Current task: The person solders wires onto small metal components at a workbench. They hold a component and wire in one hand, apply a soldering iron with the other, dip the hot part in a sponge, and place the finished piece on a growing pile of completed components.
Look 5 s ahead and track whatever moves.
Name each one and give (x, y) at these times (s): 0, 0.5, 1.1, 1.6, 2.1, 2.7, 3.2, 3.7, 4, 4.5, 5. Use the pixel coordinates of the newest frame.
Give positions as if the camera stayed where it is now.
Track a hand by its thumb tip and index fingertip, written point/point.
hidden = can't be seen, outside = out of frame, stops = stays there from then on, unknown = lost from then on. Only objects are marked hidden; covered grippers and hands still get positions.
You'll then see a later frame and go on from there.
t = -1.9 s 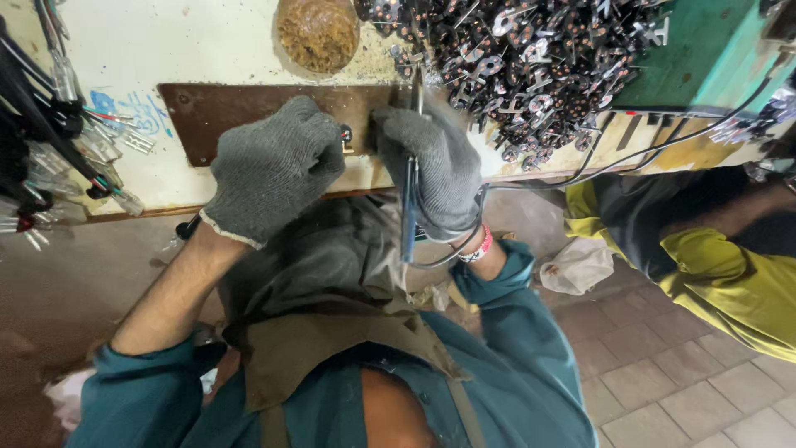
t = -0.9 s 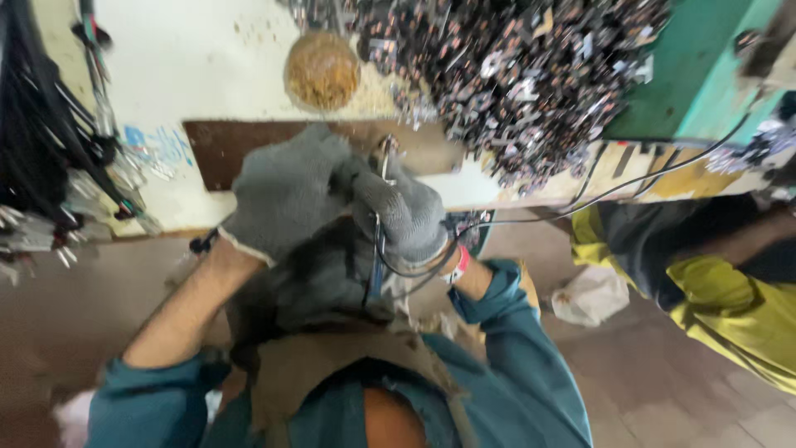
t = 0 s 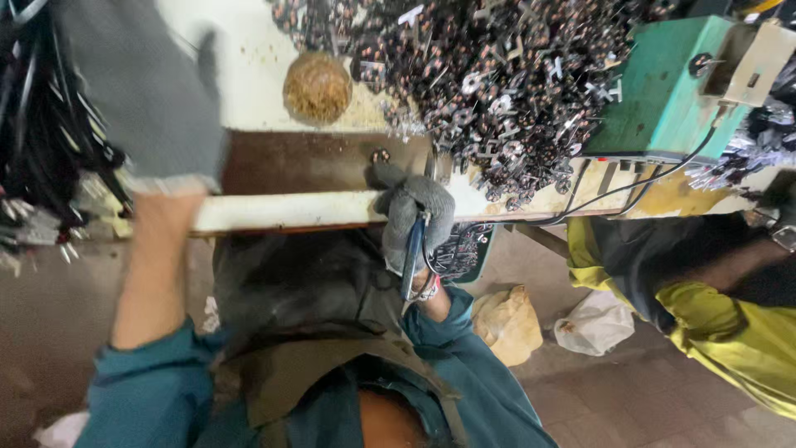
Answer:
blue-handled soldering iron: (419, 230) (420, 238) (428, 265) (447, 247) (410, 233) (413, 233) (410, 234) (412, 235) (393, 253) (413, 225) (431, 241)
black cable with red and green wires: hidden (187, 189) (323, 164) (333, 189) (341, 209) (342, 211) (342, 209) (350, 208) (332, 207) (344, 217) (309, 164)
left hand: (209, 52)/(171, 4) (120, 107)/(145, 118) (306, 211)/(327, 229) (329, 228)/(325, 221) (325, 222)/(319, 208) (330, 220)/(327, 206) (321, 225)/(325, 209) (337, 238)/(339, 217) (325, 216)/(324, 206) (329, 226)/(330, 217) (306, 172)/(301, 173)
right hand: (401, 192)/(397, 203) (396, 192)/(398, 182) (388, 233)/(383, 227) (410, 211)/(405, 225) (367, 216)/(391, 199) (361, 218)/(401, 193) (349, 217)/(380, 202) (359, 219)/(400, 197) (360, 232)/(377, 215) (356, 232)/(373, 204) (384, 200)/(421, 200)

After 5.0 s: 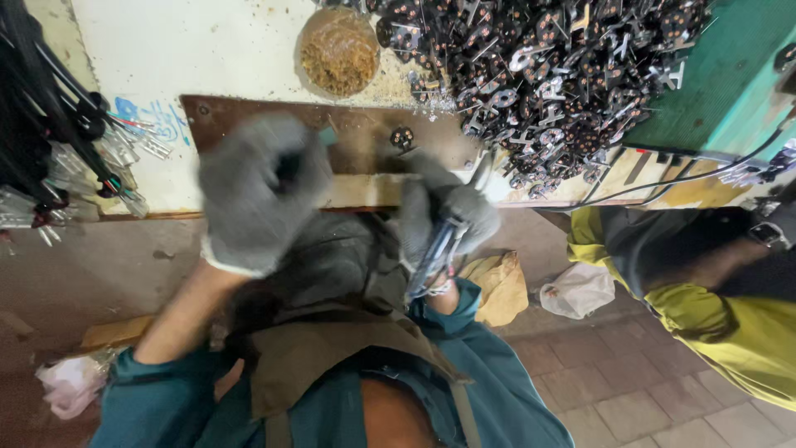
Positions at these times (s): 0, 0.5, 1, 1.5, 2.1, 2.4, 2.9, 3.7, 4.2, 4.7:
blue-handled soldering iron: (450, 227) (438, 205) (405, 191) (422, 220) (410, 228) (419, 221) (420, 220) (410, 221) (453, 251) (437, 240)
black cable with red and green wires: (323, 137) (310, 144) (201, 232) (212, 228) (234, 219) (232, 217) (233, 217) (229, 217) (224, 218) (221, 221)
small round black and metal component: (402, 138) (396, 144) (362, 138) (366, 142) (366, 142) (366, 142) (366, 142) (366, 142) (368, 141) (362, 155)
left hand: (320, 146)/(314, 147) (308, 149)/(298, 139) (347, 157)/(340, 141) (354, 162)/(349, 145) (365, 181)/(355, 163) (364, 171)/(357, 157) (365, 173)/(357, 152) (365, 168)/(358, 153) (360, 159)/(359, 144) (353, 175)/(351, 161)
right hand: (401, 177)/(443, 181) (396, 171)/(428, 162) (361, 175)/(399, 155) (407, 210)/(415, 193) (390, 217)/(397, 199) (392, 206)/(402, 191) (391, 208)/(400, 191) (386, 205)/(393, 191) (430, 198)/(426, 189) (407, 212)/(405, 205)

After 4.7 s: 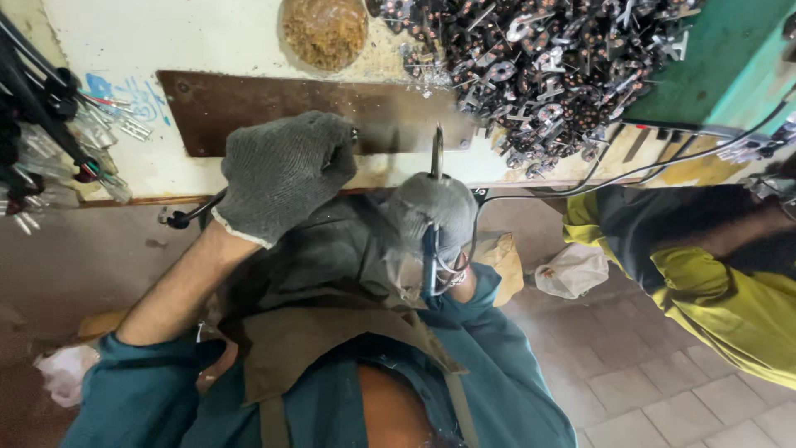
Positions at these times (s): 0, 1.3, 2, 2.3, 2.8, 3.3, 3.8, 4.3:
blue-handled soldering iron: (433, 221) (423, 183) (408, 176) (409, 178) (424, 180) (419, 181) (419, 173) (423, 186)
black cable with red and green wires: (209, 204) (333, 157) (335, 149) (342, 161) (329, 143) (328, 145) (345, 146) (353, 151)
small round black and metal component: (353, 133) (366, 118) (366, 116) (371, 124) (326, 105) (326, 108) (344, 119) (351, 122)
left hand: (345, 155)/(343, 140) (331, 177)/(315, 130) (330, 163)/(326, 113) (339, 178)/(343, 125) (333, 160)/(325, 149) (331, 157)/(321, 146) (340, 161)/(334, 151) (349, 167)/(343, 156)
right hand: (401, 193)/(400, 186) (368, 162)/(421, 135) (362, 176)/(376, 141) (367, 163)/(398, 135) (370, 162)/(398, 140) (364, 167)/(407, 142) (363, 162)/(407, 125) (371, 167)/(411, 149)

